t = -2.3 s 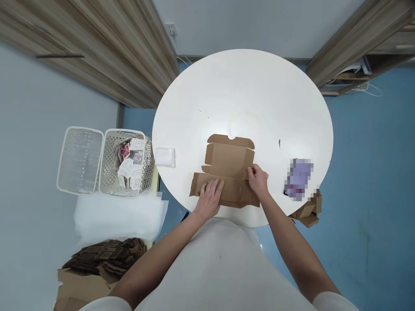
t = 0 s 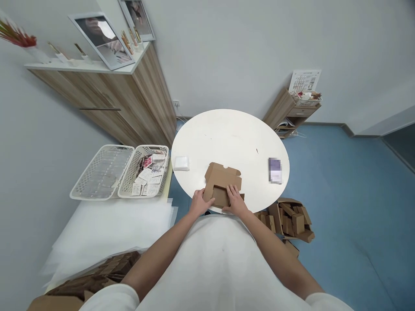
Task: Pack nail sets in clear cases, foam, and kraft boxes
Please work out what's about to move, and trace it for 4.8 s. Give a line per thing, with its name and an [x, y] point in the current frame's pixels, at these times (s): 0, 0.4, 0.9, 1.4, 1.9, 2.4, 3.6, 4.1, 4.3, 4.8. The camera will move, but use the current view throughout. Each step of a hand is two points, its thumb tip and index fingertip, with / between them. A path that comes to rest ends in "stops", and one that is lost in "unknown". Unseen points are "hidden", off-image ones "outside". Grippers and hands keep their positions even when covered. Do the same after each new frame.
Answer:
brown kraft mailer box: [221, 187] [221, 188] [221, 190] [221, 189] [228, 188] [228, 191] [240, 170] [237, 166] stops
left hand: [212, 198]/[206, 190] [206, 195]/[205, 194] [206, 197]/[204, 194] [213, 212]/[210, 186] [220, 209]/[215, 184] [223, 216]/[217, 189] [235, 188]/[225, 174] unknown
right hand: [223, 211]/[227, 187] [224, 214]/[227, 186] [225, 215]/[227, 187] [228, 214]/[231, 188] [249, 199]/[249, 195] [241, 203]/[244, 203] [253, 185]/[252, 181] [248, 184]/[248, 175] [247, 185]/[248, 174] [251, 187]/[254, 175]

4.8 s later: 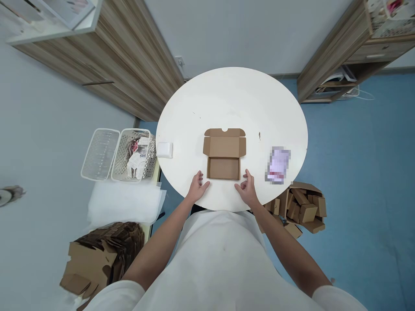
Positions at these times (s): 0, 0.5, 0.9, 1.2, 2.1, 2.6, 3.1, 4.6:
brown kraft mailer box: [224, 156] [224, 156] [224, 156] [224, 156] [224, 156] [224, 156] [224, 156] [218, 173]
white foam-wrapped packet: [165, 149] [165, 149] [165, 149] [165, 151] [206, 162] [222, 168] [220, 174] [216, 179]
left hand: [207, 183]/[200, 171] [174, 180]/[171, 175] [161, 160]/[156, 154] [162, 159]/[158, 149] [199, 172]/[199, 163] [220, 179]/[218, 168] [218, 188]/[217, 174] [188, 164]/[204, 164]
right hand: [236, 186]/[245, 171] [203, 193]/[203, 191] [173, 164]/[178, 160] [168, 158]/[170, 153] [214, 170]/[215, 167] [231, 177]/[228, 171] [224, 184]/[224, 176] [249, 163]/[234, 163]

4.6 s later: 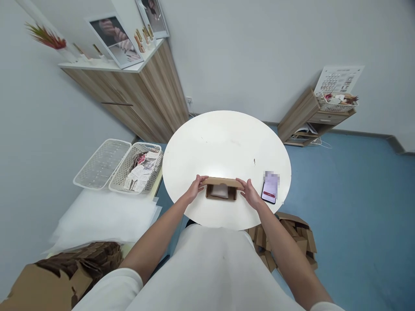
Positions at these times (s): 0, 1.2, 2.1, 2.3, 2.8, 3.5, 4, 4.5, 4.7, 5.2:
brown kraft mailer box: [222, 187] [218, 194] [208, 198] [208, 198] [208, 199] [211, 203] [211, 202] [211, 206] [225, 214] [319, 278]
left hand: [199, 175]/[210, 178] [206, 211]/[205, 189] [195, 196]/[198, 186] [195, 197]/[197, 187] [193, 194]/[196, 188] [199, 210]/[197, 198] [198, 208]/[196, 198] [201, 201]/[201, 197] [217, 207]/[215, 201] [312, 268]/[307, 249]
right hand: [250, 179]/[236, 179] [222, 212]/[230, 200] [225, 198]/[225, 195] [223, 200]/[225, 195] [224, 202]/[226, 198] [219, 218]/[228, 208] [221, 213]/[229, 206] [223, 210]/[228, 205] [241, 220]/[244, 214] [328, 299]/[339, 299]

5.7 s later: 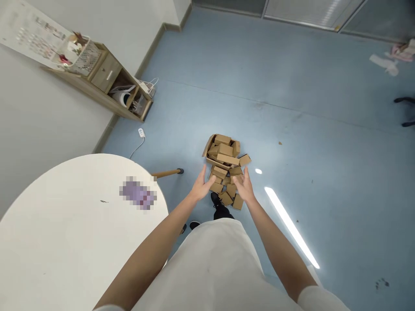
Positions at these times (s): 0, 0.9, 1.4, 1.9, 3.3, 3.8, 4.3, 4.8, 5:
left hand: [215, 178]/[206, 166] outside/[136, 292] outside outside outside outside outside outside outside
right hand: [236, 180]/[248, 169] [168, 253]/[171, 227] outside outside outside outside outside outside outside

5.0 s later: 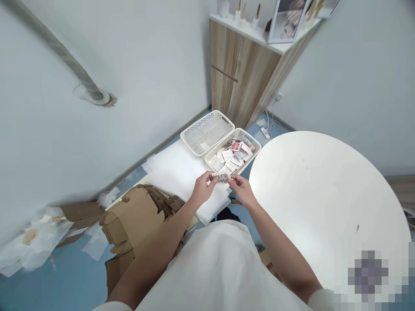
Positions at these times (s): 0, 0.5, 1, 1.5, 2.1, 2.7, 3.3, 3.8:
card of press-on nails: [222, 178] [236, 218] [286, 242] [335, 250] [336, 249] [326, 243] [286, 207] [258, 190]
left hand: [218, 179]/[218, 177] [235, 219]/[233, 214] [297, 245]/[295, 241] [345, 259]/[334, 246] [349, 254]/[339, 236] [326, 253]/[336, 232] [281, 210]/[288, 197] [255, 194]/[259, 182]
right hand: [228, 181]/[226, 180] [248, 230]/[246, 234] [303, 256]/[300, 240] [362, 273]/[356, 265] [343, 268]/[351, 249] [332, 260]/[339, 243] [288, 219]/[299, 206] [261, 199]/[267, 188]

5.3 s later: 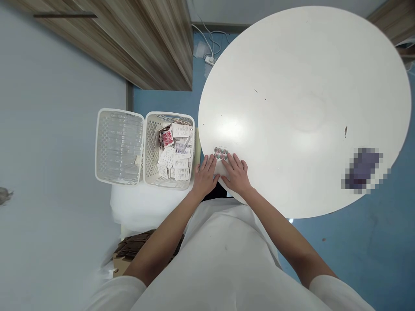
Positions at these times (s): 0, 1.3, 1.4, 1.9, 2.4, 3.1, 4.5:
right hand: [223, 176]/[222, 161] [251, 202]/[247, 185] [257, 205]/[252, 188] [261, 220]/[251, 211] [202, 236]/[193, 226] [155, 196]/[150, 187] [116, 181]/[117, 172]

